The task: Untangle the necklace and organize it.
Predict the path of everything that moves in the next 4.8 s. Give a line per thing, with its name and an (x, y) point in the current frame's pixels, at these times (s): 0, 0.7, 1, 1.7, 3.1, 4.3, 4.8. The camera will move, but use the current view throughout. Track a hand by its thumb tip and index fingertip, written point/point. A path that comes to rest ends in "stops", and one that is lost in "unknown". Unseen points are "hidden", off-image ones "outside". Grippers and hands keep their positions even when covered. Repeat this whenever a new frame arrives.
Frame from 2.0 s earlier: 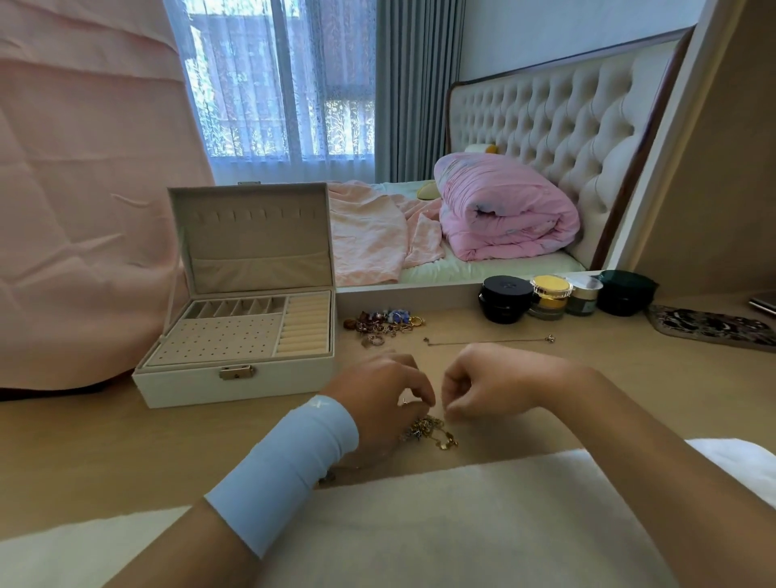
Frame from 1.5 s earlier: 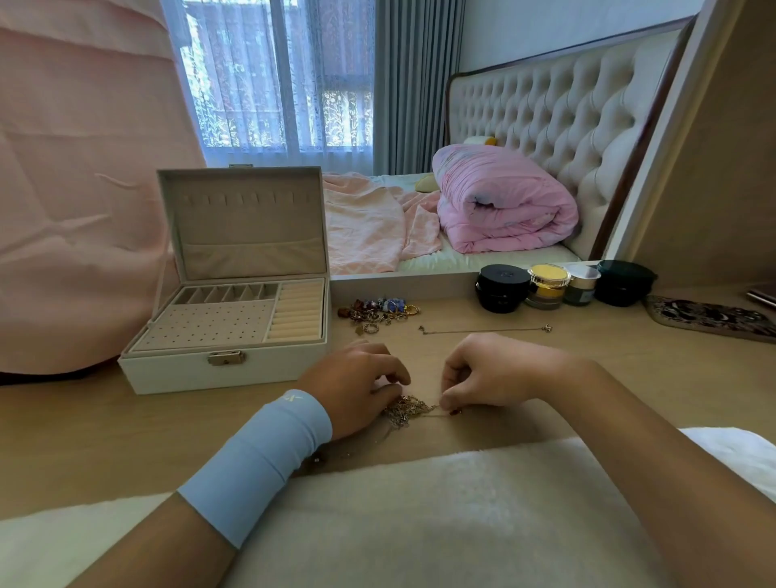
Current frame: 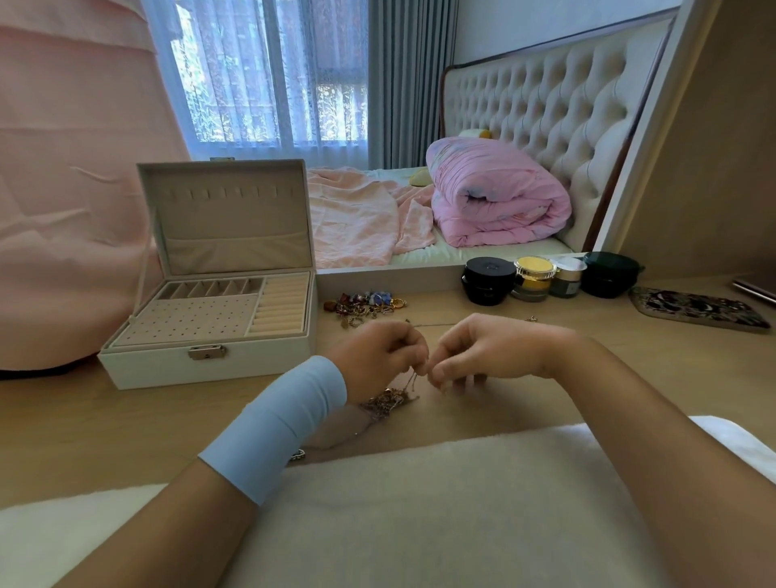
thin gold chain necklace: (413, 379) (420, 309) (432, 302) (483, 356) (407, 373) (460, 322) (461, 342)
tangled bunch of necklaces: (386, 401) (366, 398) (366, 400) (365, 409) stops
left hand: (419, 353)/(422, 364) (410, 329)/(412, 342) (403, 355)/(410, 354) (388, 370)/(401, 361) (402, 284)/(419, 288) (404, 315)/(408, 322) (406, 343)/(412, 331)
right hand: (432, 375)/(427, 382) (459, 252)/(466, 271) (476, 239)/(491, 260) (439, 277)/(455, 299) (444, 340)/(434, 345) (508, 320)/(500, 331) (515, 334)/(512, 320)

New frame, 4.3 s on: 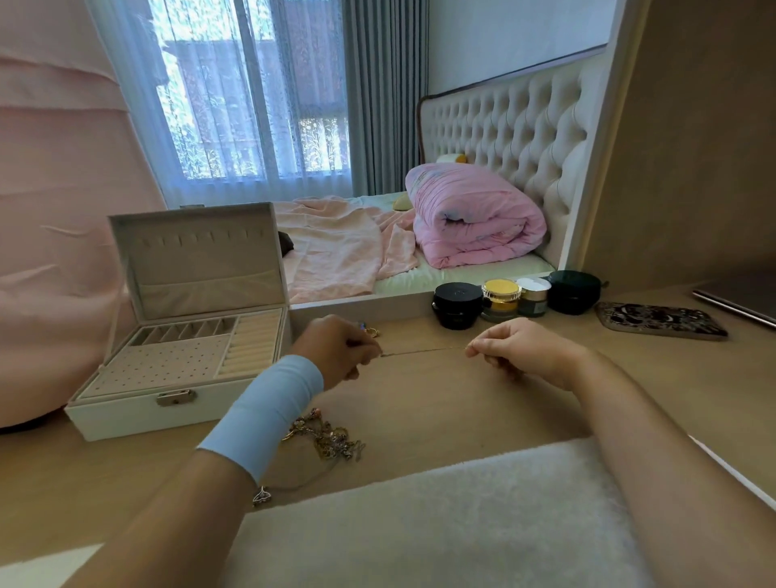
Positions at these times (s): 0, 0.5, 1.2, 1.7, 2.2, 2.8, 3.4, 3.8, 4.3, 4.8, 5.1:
thin gold chain necklace: (424, 352) (430, 370) (441, 360) (394, 383) stops
silver pendant necklace: (301, 485) (301, 485) (301, 485) (301, 485) (302, 472) (299, 409) (297, 398) (302, 483) outside outside (270, 546)
tangled bunch of necklaces: (330, 439) (330, 439) (330, 439) (335, 445) (315, 434) (285, 446) (285, 446) (289, 439) (283, 445) (269, 444) (278, 457)
left hand: (372, 347)/(377, 353) (377, 374)/(384, 361) (420, 381)/(407, 342) (323, 423)/(335, 429) (272, 479)/(270, 477) (292, 384)/(293, 399) (285, 382)/(277, 396) (265, 504)/(250, 527) outside (277, 447)/(291, 447) (298, 423)/(312, 408)
right hand: (474, 345)/(467, 357) (483, 358)/(481, 344) (442, 373)/(488, 335) (347, 438)/(341, 435) (345, 442)/(341, 438) (338, 392)/(315, 386) (301, 431)/(286, 422) (329, 458)/(324, 459) (338, 450)/(318, 454) (306, 488)/(301, 492) (303, 407)/(299, 388)

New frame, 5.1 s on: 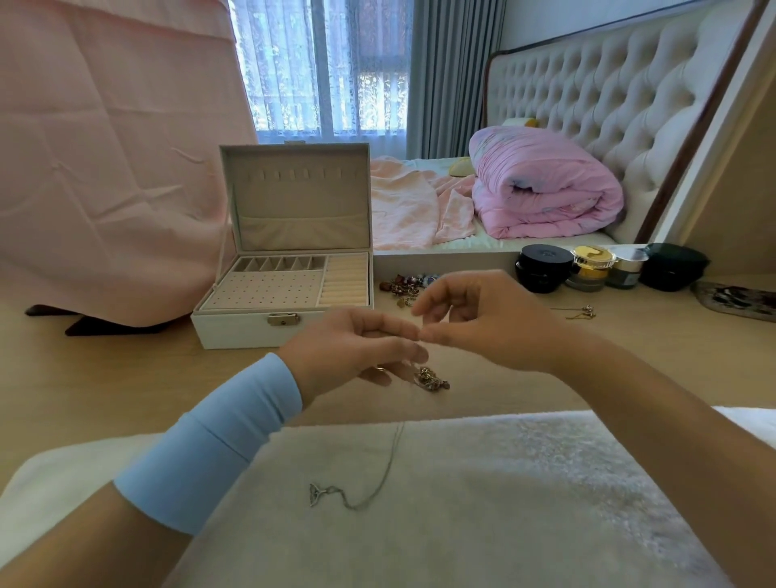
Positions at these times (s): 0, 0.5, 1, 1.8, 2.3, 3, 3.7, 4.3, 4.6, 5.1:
silver pendant necklace: (394, 449) (407, 345) (454, 277) (512, 334) (520, 339) (542, 325) (548, 324) stops
tangled bunch of necklaces: (427, 379) (427, 379) (427, 379) (427, 379) (427, 379) (427, 379) (427, 379) (395, 366) (390, 368) (378, 358)
left hand: (414, 349)/(424, 338) (442, 221)/(448, 224) (396, 216)/(408, 211) (451, 329)/(447, 332) (491, 354)/(471, 331) (519, 349)/(491, 313) (359, 342)/(385, 339) (377, 361)/(387, 355) (388, 363)/(392, 357) (366, 306)/(378, 312)
right hand: (418, 335)/(414, 318) (435, 300)/(400, 288) (518, 301)/(505, 317) (580, 330)/(574, 328) (568, 331)/(567, 306) (580, 342)/(607, 313) (423, 352)/(413, 350) (407, 351)/(401, 351) (399, 361)/(390, 360) (403, 338)/(379, 330)

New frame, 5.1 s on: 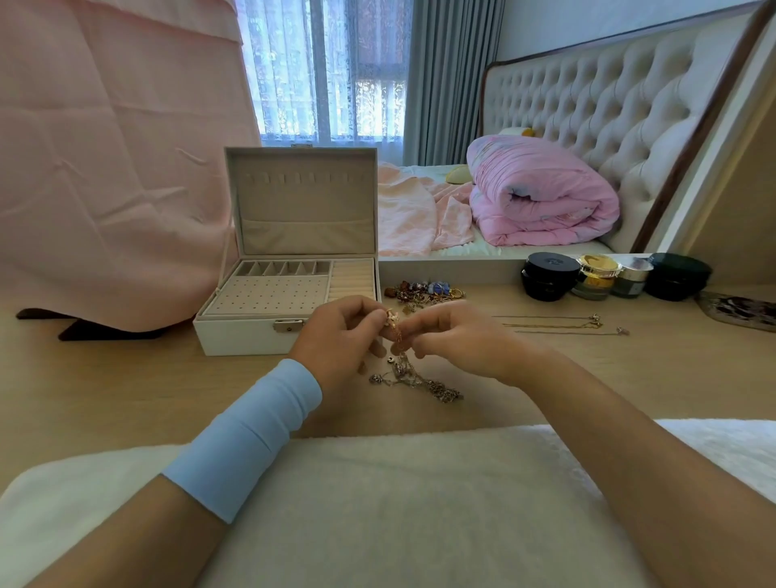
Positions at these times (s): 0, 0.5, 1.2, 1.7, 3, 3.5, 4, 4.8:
tangled bunch of necklaces: (407, 371) (406, 373) (400, 377) (404, 374) (389, 391) (388, 394) (399, 388) (397, 383)
left hand: (377, 313)/(389, 320) (373, 310)/(383, 321) (352, 311)/(359, 325) (388, 318)/(396, 310) (349, 399)/(351, 412) (344, 407)/(349, 415) (344, 394)/(343, 405) (351, 345)/(383, 352)
right hand: (414, 347)/(390, 339) (402, 355)/(392, 354) (407, 371)/(402, 365) (401, 322)/(405, 333) (388, 367)/(382, 368) (387, 369)/(375, 368) (390, 352)/(390, 358) (417, 314)/(413, 300)

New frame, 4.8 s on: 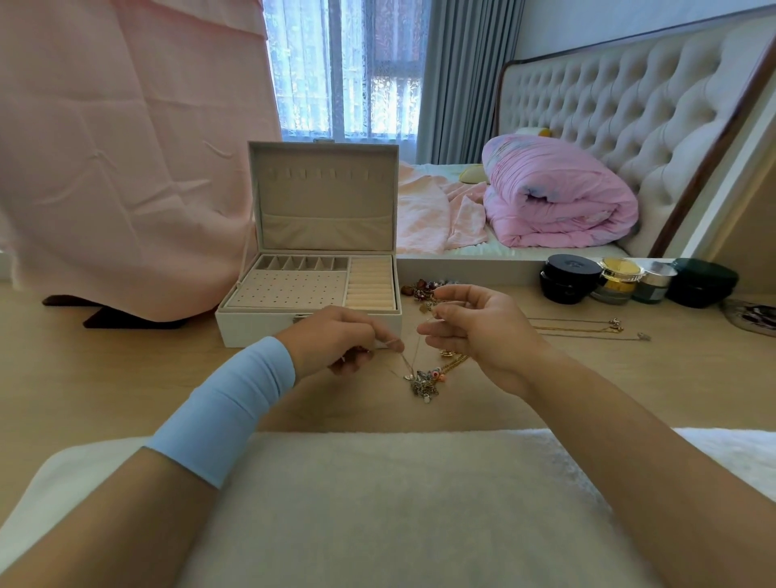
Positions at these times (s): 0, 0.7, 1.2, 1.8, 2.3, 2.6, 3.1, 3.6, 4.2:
tangled bunch of necklaces: (424, 381) (427, 380) (426, 382) (419, 381) (415, 380) (417, 379) (409, 388) (401, 449) (390, 434)
left hand: (370, 341)/(403, 349) (368, 351)/(366, 368) (362, 335)/(363, 343) (350, 337)/(358, 347) (339, 318)/(349, 329) (354, 312)/(359, 325) (352, 332)/(362, 343) (317, 575)/(331, 586) (408, 394)/(415, 383)
right hand: (437, 312)/(433, 298) (442, 307)/(436, 292) (437, 304)/(427, 291) (432, 324)/(416, 335) (417, 339)/(432, 359) (427, 301)/(449, 330) (431, 308)/(427, 335) outside (431, 378)/(415, 376)

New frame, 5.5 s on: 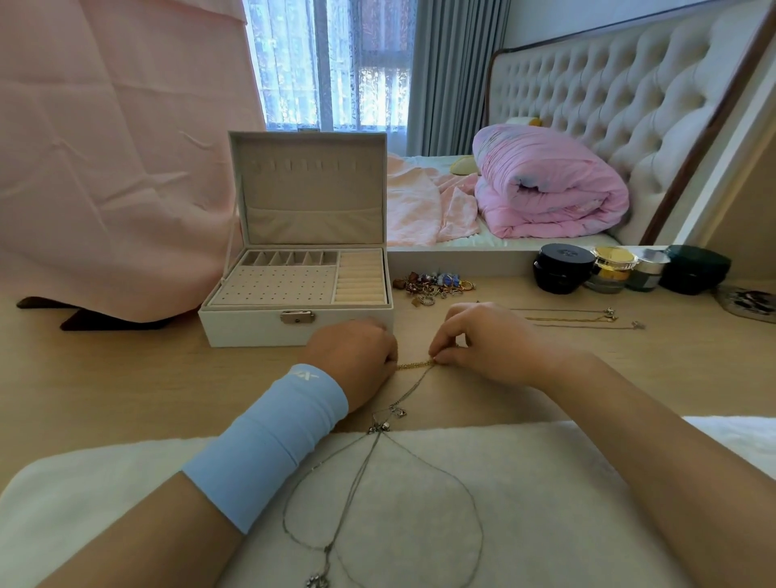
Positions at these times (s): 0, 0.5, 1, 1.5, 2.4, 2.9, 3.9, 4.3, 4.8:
left hand: (401, 347)/(397, 352) (390, 324)/(397, 334) (389, 295)/(397, 303) (377, 282)/(384, 293) (357, 283)/(370, 297) (364, 287)/(376, 298) (440, 299)/(445, 298) (457, 320)/(464, 332) (426, 300)/(435, 321)
right hand: (433, 356)/(427, 357) (425, 361)/(417, 360) (416, 316)/(410, 326) (442, 335)/(425, 320) (438, 328)/(438, 335) (436, 307)/(431, 319) (473, 316)/(465, 328) (477, 304)/(470, 321) (476, 320)/(467, 341)

